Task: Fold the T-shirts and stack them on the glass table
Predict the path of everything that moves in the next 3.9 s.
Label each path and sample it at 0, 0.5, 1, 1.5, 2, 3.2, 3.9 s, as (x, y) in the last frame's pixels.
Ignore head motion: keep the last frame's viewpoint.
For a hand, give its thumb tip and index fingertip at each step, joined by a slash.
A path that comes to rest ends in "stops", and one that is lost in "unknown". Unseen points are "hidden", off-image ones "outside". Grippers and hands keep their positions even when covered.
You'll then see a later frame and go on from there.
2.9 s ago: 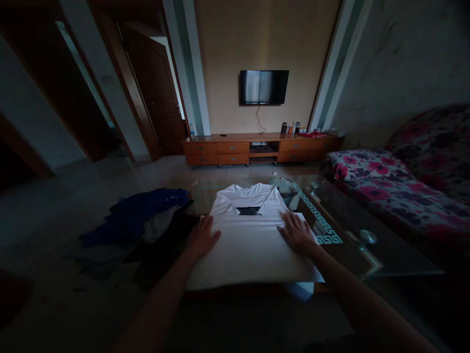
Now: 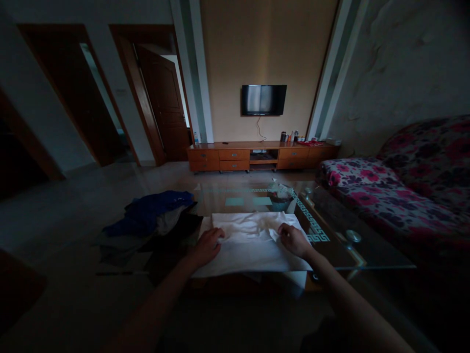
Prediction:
left hand: (217, 247)/(224, 241) (223, 255)/(228, 255) (214, 258)/(220, 258) (216, 258)/(218, 259) (228, 240)/(226, 230) (226, 225)/(221, 215) (246, 235)/(247, 225)

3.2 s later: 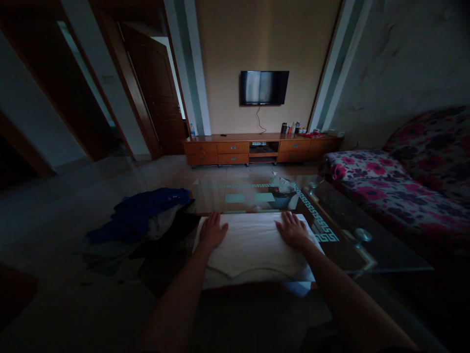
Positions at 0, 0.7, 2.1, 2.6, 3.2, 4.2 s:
white T-shirt: (254, 247) (254, 247) (254, 247) (254, 247) (260, 244) (282, 248)
left hand: (225, 225)/(220, 214) (248, 237)/(248, 225) (251, 252)/(251, 235) (225, 253)/(219, 237) (211, 244)/(206, 238) (231, 235)/(232, 222)
right hand: (278, 224)/(284, 215) (253, 237)/(254, 223) (256, 247)/(257, 231) (297, 243)/(300, 229) (273, 233)/(277, 220) (238, 232)/(235, 220)

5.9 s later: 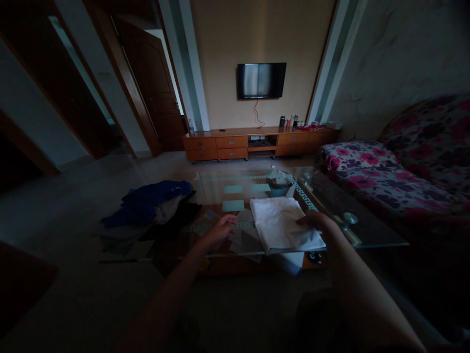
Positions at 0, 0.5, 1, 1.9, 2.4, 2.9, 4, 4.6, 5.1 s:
white T-shirt: (283, 224) (283, 223) (275, 227) (251, 237) (245, 239) (248, 241) (248, 243) (244, 236) (237, 233)
left hand: (232, 229)/(236, 219) (234, 230)/(238, 223) (240, 232)/(246, 226) (249, 218)/(250, 209) (246, 220)/(246, 213) (246, 222)/(246, 215) (249, 225)/(249, 217) (242, 223)/(248, 209) (231, 212)/(234, 202)

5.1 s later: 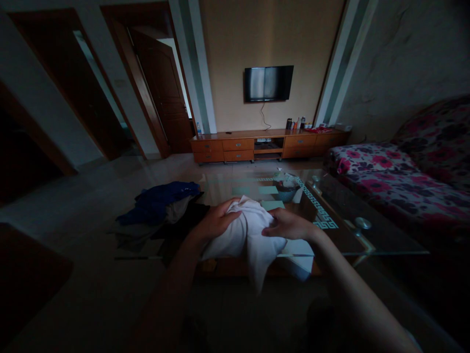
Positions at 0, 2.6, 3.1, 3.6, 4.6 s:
white T-shirt: (246, 233) hidden (265, 218) (259, 209) (256, 226)

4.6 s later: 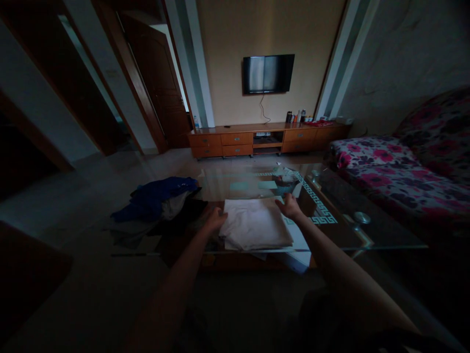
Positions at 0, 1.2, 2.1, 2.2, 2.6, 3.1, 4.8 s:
white T-shirt: (254, 223) (252, 223) (256, 224) (256, 224) (255, 224) (249, 226) (245, 228)
left hand: (232, 212)/(226, 207) (244, 255)/(249, 234) (236, 236)/(244, 233) (236, 242)/(244, 236) (235, 248)/(239, 245) (228, 233)/(233, 232) (238, 225)/(239, 214)
right hand: (274, 201)/(282, 195) (275, 227)/(278, 230) (286, 234)/(286, 229) (288, 239)/(288, 234) (289, 245)/(290, 239) (271, 243)/(275, 240) (248, 226)/(253, 216)

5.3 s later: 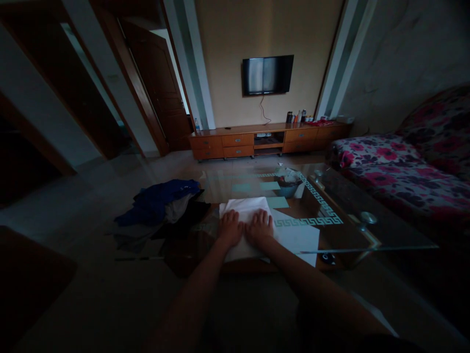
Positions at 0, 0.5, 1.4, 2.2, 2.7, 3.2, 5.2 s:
white T-shirt: (246, 227) (257, 238) (256, 226) (319, 220) (340, 219) (362, 217) (362, 217)
blue T-shirt: (156, 200) (156, 200) (156, 200) (156, 200) (156, 200) (156, 200) (269, 208)
left hand: (240, 223)/(238, 214) (244, 228)/(243, 225) (240, 224)/(231, 220) (238, 239)/(235, 242) (244, 242)/(242, 242) (199, 209)/(194, 201) (232, 208)/(229, 202)
right hand: (245, 224)/(255, 214) (257, 226)/(258, 213) (259, 230)/(257, 219) (300, 229)/(297, 223) unknown

